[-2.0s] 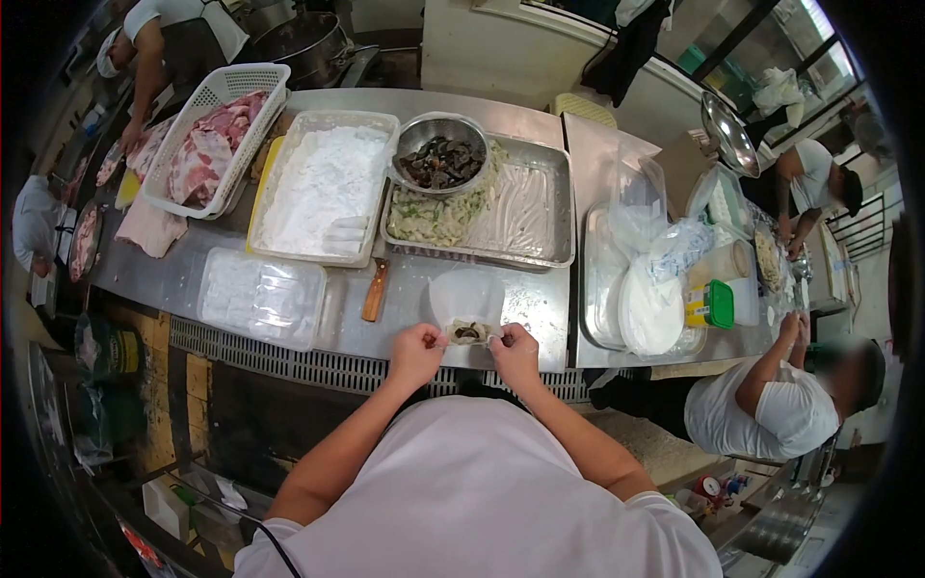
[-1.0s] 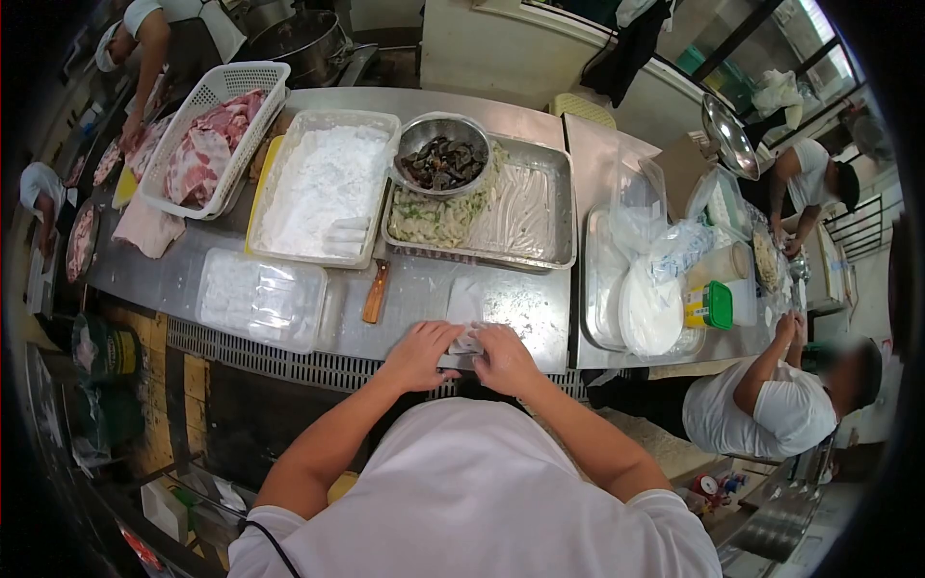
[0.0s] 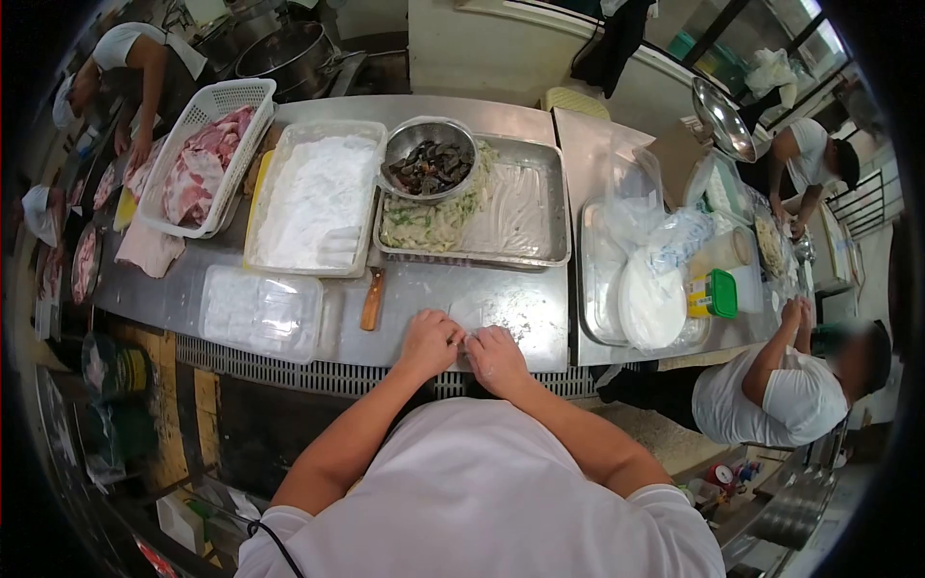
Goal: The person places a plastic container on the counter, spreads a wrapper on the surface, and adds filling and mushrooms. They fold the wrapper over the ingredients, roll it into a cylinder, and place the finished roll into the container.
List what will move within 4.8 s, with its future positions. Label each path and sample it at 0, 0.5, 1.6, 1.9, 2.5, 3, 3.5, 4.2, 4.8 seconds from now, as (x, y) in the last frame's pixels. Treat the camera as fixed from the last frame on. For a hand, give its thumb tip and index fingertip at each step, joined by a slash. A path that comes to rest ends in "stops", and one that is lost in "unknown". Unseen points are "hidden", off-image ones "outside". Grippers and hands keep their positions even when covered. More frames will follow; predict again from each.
white filled spring roll: (464, 340) (464, 331) (463, 335) (464, 334) (465, 337) (465, 324) (456, 314) (338, 220) (337, 221)
left hand: (458, 337)/(458, 331) (451, 334)/(455, 328) (457, 344)/(463, 324) (458, 346)/(463, 327) (459, 345)/(465, 328) (461, 331)/(465, 313) (432, 327)/(423, 303) (427, 331)/(415, 309) (429, 332)/(418, 311)
right hand: (472, 357)/(469, 343) (474, 341)/(475, 332) (464, 272)/(455, 251) (488, 312)/(465, 272) (506, 338)/(490, 308) (476, 331)/(474, 313) (464, 329)/(457, 297) (341, 217)/(339, 213) (341, 223)/(339, 222)

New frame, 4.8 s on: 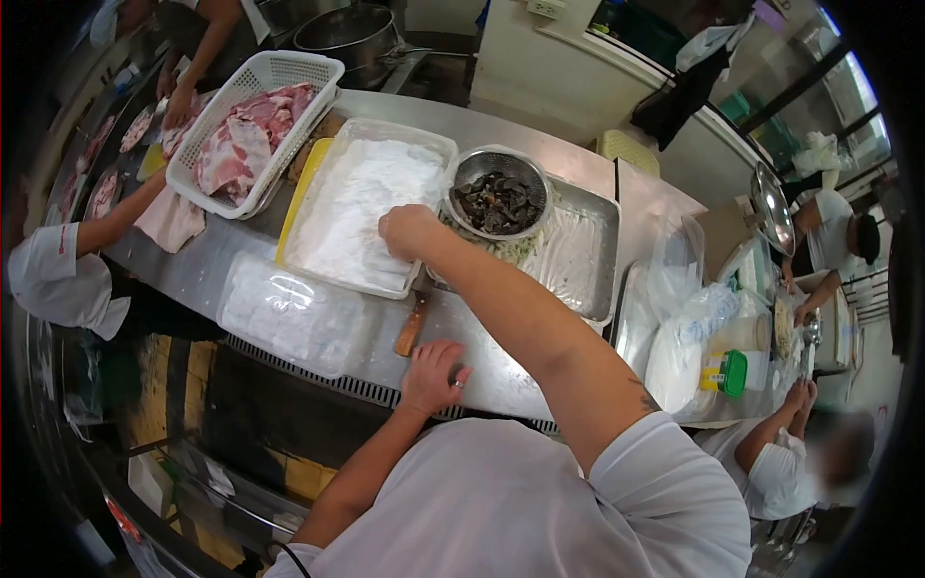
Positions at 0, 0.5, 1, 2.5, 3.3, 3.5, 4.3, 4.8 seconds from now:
round translucent wrapper: hidden hidden (674, 375) (510, 345) stops
portion of pale green filling: hidden hidden hidden hidden hidden hidden (552, 233) (529, 271)
left hand: (466, 370)/(460, 348) (467, 370)/(464, 346) (509, 388)/(521, 364) (477, 374)/(473, 361) (494, 376)/(494, 362) stops
right hand: (396, 241)/(392, 238) (523, 360)/(522, 348) (645, 387)/(654, 379) (533, 388)/(540, 380) (579, 340)/(589, 313) (577, 267)/(582, 242) (564, 228)/(559, 222) (535, 277)/(531, 271)

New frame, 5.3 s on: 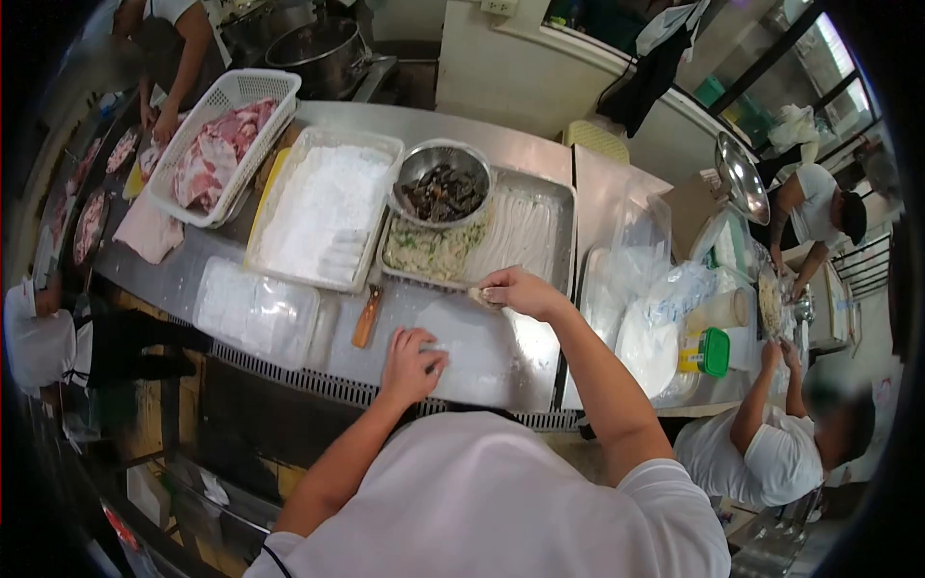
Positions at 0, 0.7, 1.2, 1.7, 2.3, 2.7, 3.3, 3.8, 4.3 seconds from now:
portion of pale green filling: (481, 296) (454, 353) stops
dark mushroom piece: hidden hidden hidden hidden hidden hidden hidden (467, 215) (456, 356)
right hand: (483, 298)/(475, 297) (469, 367)/(466, 360) (490, 344)/(484, 339) (481, 361)/(479, 357) (469, 367)/(465, 349) (470, 211)/(468, 199) (461, 187)/(461, 189) (467, 213)/(465, 208) (464, 359)/(465, 352)

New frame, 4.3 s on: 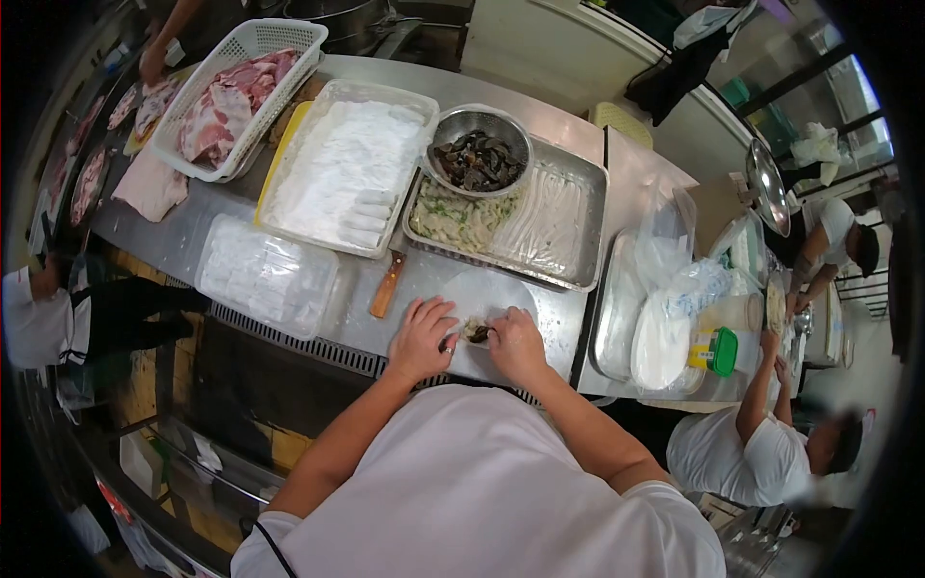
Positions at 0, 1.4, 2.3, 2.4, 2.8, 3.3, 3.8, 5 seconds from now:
round translucent wrapper: (486, 309) (486, 309) (484, 313) (485, 315) (491, 323) (485, 325) (482, 336) (482, 345)
left hand: (451, 338)/(454, 324) (446, 319)/(438, 299) (445, 347)/(438, 348) (449, 345)/(441, 345) (476, 354)/(482, 345) (464, 355)/(473, 323) (462, 372)/(479, 330) (476, 357)/(481, 343)
right hand: (488, 336)/(489, 329) (523, 334)/(540, 303) (506, 350)/(512, 352) (505, 348)/(511, 349) (493, 353)/(499, 350) (486, 354)/(486, 349) (489, 366)/(493, 341) (488, 363)/(489, 350)

